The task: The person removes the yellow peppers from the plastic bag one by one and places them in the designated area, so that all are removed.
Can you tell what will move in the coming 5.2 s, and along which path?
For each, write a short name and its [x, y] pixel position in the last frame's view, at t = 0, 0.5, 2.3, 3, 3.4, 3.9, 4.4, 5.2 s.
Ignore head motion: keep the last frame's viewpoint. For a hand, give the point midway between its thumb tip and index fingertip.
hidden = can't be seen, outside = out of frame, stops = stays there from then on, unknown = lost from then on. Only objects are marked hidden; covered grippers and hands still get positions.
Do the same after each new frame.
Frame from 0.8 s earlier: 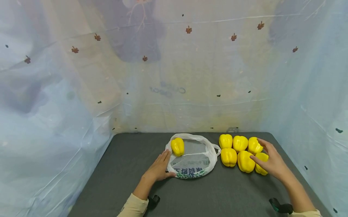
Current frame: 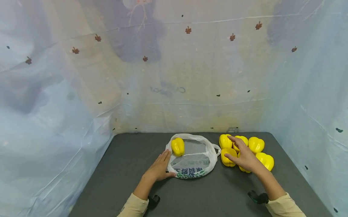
yellow bell pepper: [178, 146] [178, 146] [178, 146] [178, 147] [177, 147] [182, 147] [187, 146] [198, 150]
right hand: [225, 147] [209, 146] [179, 147] [178, 147] [178, 147] [181, 147] [187, 146] [200, 150]

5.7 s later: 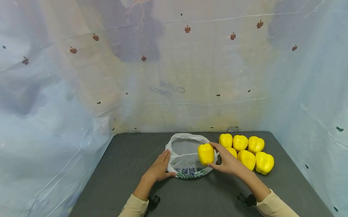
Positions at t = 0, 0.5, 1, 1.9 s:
yellow bell pepper: [206, 154] [214, 160] [223, 167] [233, 175]
right hand: [207, 155] [215, 160] [224, 168] [233, 176]

